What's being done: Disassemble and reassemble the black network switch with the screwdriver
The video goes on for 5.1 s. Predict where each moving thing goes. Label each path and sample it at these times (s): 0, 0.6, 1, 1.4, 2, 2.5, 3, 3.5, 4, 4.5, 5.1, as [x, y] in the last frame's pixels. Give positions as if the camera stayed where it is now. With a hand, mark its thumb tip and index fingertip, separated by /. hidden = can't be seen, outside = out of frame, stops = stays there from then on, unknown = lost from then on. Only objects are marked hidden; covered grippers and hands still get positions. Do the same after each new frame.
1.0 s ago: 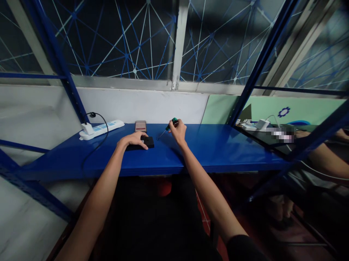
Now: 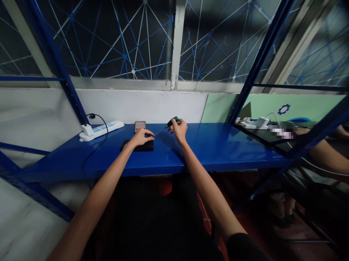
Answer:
green and black screwdriver: [167, 125] [167, 125] [167, 125] [167, 125] [169, 124] [172, 123] [170, 124] [169, 124] [169, 125] [169, 126] [170, 137]
left hand: [154, 138]/[155, 137] [154, 137]/[154, 137] [154, 137]/[153, 137] [154, 137]/[153, 138] [155, 143]/[155, 137] [152, 147]/[157, 134] [152, 143]/[155, 128] [152, 143]/[155, 128] [152, 143]/[156, 129] [152, 144]/[156, 130] [153, 150]/[158, 135]
right hand: [172, 120]/[173, 124] [172, 119]/[172, 123] [172, 119]/[172, 123] [171, 119]/[172, 123] [174, 119]/[174, 123] [180, 117]/[180, 121] [177, 118]/[177, 121] [175, 119]/[175, 121] [175, 120]/[176, 122] [175, 120]/[176, 122] [174, 133]/[177, 136]

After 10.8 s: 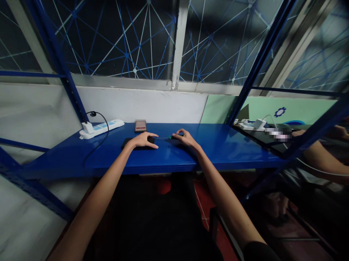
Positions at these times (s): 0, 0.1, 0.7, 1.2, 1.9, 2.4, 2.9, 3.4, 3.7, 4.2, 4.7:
left hand: [157, 147]/[159, 137] [157, 147]/[159, 137] [157, 147]/[159, 137] [157, 147]/[159, 137] [157, 147]/[159, 137] [157, 147]/[159, 137] [157, 147]/[160, 137] [157, 147]/[159, 137] [157, 147]/[159, 137] [158, 144]/[159, 137] [150, 138]/[158, 138]

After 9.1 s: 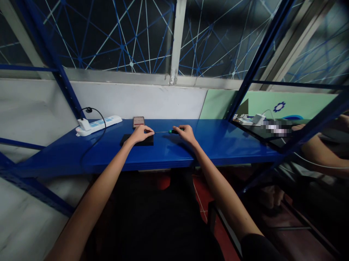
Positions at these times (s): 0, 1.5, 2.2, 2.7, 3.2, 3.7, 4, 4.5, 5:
green and black screwdriver: [170, 131] [170, 132] [172, 132] [173, 141] stops
right hand: [174, 126]/[178, 134] [172, 127]/[177, 134] [175, 126]/[181, 135] [176, 135]/[181, 144] [175, 136]/[179, 144] [174, 136]/[179, 144] [175, 139]/[178, 139] stops

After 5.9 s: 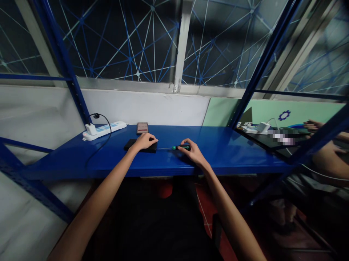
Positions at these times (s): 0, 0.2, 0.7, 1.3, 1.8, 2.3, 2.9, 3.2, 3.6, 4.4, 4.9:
green and black screwdriver: [174, 148] [174, 148] [174, 149] [174, 148] [175, 148] [174, 149] [174, 149] [174, 149] [174, 149] [174, 149] [173, 141]
left hand: [158, 140]/[157, 143] [158, 140]/[157, 143] [158, 140]/[157, 143] [158, 140]/[157, 143] [158, 140]/[157, 143] [158, 140]/[157, 143] [158, 140]/[157, 143] [158, 140]/[157, 143] [158, 140]/[157, 143] [158, 140]/[157, 143] [146, 151]/[149, 143]
right hand: [179, 146]/[181, 147] [179, 144]/[183, 150] [179, 144]/[183, 150] [178, 147]/[182, 146] [178, 147]/[182, 147] [178, 146]/[183, 150] [178, 146]/[183, 149] [178, 146]/[183, 151] [177, 147]/[182, 150] [178, 145]/[185, 154] [176, 138]/[182, 146]

